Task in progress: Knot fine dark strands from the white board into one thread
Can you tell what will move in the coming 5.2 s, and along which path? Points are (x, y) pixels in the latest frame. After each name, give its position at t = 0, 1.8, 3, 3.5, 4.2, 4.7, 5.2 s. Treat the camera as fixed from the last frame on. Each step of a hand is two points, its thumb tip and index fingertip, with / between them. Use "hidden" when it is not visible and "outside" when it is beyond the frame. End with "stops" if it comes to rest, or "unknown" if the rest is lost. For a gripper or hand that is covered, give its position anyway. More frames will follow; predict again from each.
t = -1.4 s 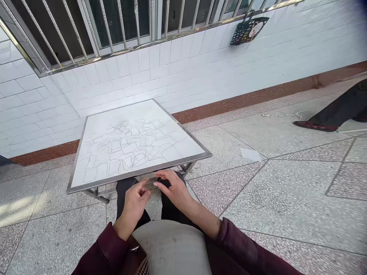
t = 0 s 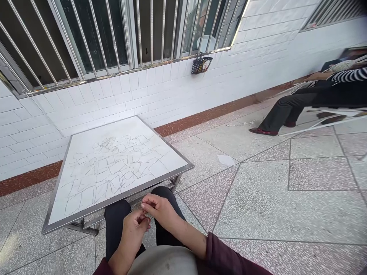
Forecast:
fine dark strand: (143, 212) (164, 158) hidden hidden hidden hidden hidden
fine dark strand: hidden hidden hidden (157, 147) (146, 198) (144, 205) (148, 206)
right hand: (144, 205)/(144, 208) (166, 156)/(165, 157) unknown

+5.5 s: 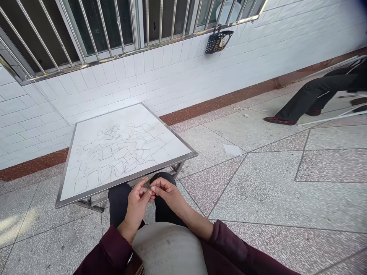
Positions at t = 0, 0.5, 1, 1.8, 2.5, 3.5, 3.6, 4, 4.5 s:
fine dark strand: (151, 189) (158, 185) (150, 189) (146, 190) (149, 189) (157, 159) (157, 152) (161, 140) (160, 137)
left hand: (151, 189)/(148, 179) (151, 192)/(146, 178) (149, 190)/(145, 179) (138, 192)/(141, 186) (136, 192)/(139, 186) (146, 156)/(146, 152) (147, 149)/(145, 143) (148, 158)/(148, 154) (148, 178)/(150, 178)
right hand: (151, 186)/(152, 188) (166, 171)/(164, 174) (150, 184)/(148, 186) (150, 189)/(149, 189) (157, 183)/(152, 187) (164, 159)/(162, 163) (164, 151)/(163, 154) (164, 134)/(164, 136) (162, 130)/(161, 131)

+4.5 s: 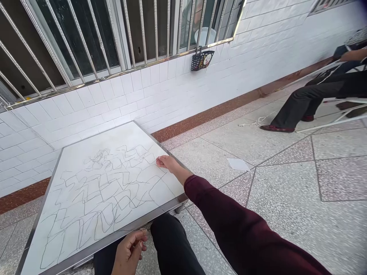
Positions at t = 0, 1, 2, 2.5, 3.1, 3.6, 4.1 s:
fine dark strand: hidden (160, 202) (145, 232) (133, 272) (125, 273) outside (118, 262)
left hand: (143, 238)/(146, 232) (138, 261)/(143, 250) (124, 259)/(125, 237) (119, 262)/(114, 229) outside/(122, 243) outside/(125, 251) outside/(101, 241)
right hand: (157, 155)/(156, 156) (162, 201)/(163, 202) (154, 225)/(155, 229) outside (132, 268)/(127, 270) (131, 272)/(125, 274) (141, 253)/(135, 256)

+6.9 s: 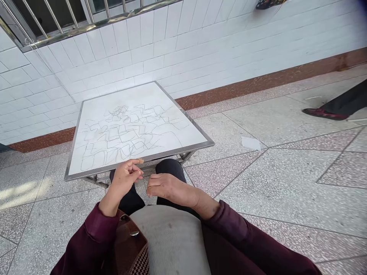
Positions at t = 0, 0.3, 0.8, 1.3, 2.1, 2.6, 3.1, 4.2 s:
fine dark strand: (144, 182) (142, 170) (143, 176) (144, 175) (149, 172) (151, 169) (139, 168) (144, 164)
left hand: (141, 172)/(143, 162) (135, 164)/(133, 157) (137, 164)/(133, 156) (137, 162)/(135, 155) (140, 171)/(136, 162) (145, 172)/(138, 159) (132, 168)/(129, 160) (142, 167)/(141, 154)
right hand: (150, 190)/(148, 199) (154, 181)/(153, 171) (150, 176)/(148, 177) (151, 176)/(150, 176) (155, 173)/(156, 173) (155, 165)/(154, 160) (144, 163)/(140, 165) (148, 163)/(144, 167)

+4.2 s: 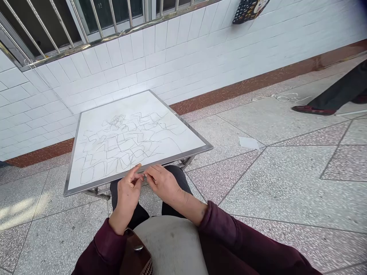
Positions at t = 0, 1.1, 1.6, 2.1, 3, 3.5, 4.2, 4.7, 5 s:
fine dark strand: (144, 174) (136, 177) (136, 182) (137, 180) (139, 176) (133, 186) (141, 174) (175, 144) (177, 139)
left hand: (143, 178)/(141, 165) (135, 174)/(130, 165) (136, 177)/(134, 170) (135, 177)/(131, 167) (126, 175)/(122, 167) (126, 176)/(122, 168) (113, 170)/(117, 167) (135, 190)/(139, 189) (134, 190)/(139, 188)
right hand: (148, 174)/(145, 178) (141, 178)/(138, 181) (142, 184)/(139, 189) (141, 182)/(139, 185) (152, 175)/(149, 172) (140, 193)/(140, 190) (154, 174)/(155, 172) (176, 142)/(180, 145) (179, 136)/(182, 139)

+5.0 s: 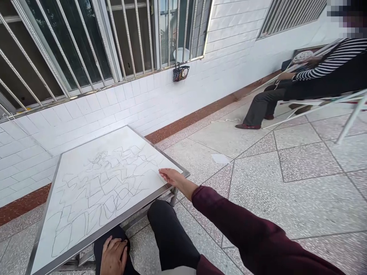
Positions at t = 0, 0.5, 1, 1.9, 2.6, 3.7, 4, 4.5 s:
fine dark strand: hidden hidden (153, 173) (149, 196) (143, 242) (133, 230) (130, 232) (126, 232)
left hand: (123, 247)/(129, 243) (122, 245)/(128, 243) (123, 246)/(128, 243) (122, 227)/(123, 218) (121, 246)/(123, 228) (127, 239)/(126, 218) (125, 245)/(124, 220) (118, 252)/(119, 227)
right hand: (158, 169)/(161, 171) (159, 169)/(162, 174) (156, 172)/(155, 171) (151, 193)/(153, 196) (135, 233)/(133, 233) (140, 222)/(135, 225) (137, 224)/(133, 227) (136, 220)/(132, 223)

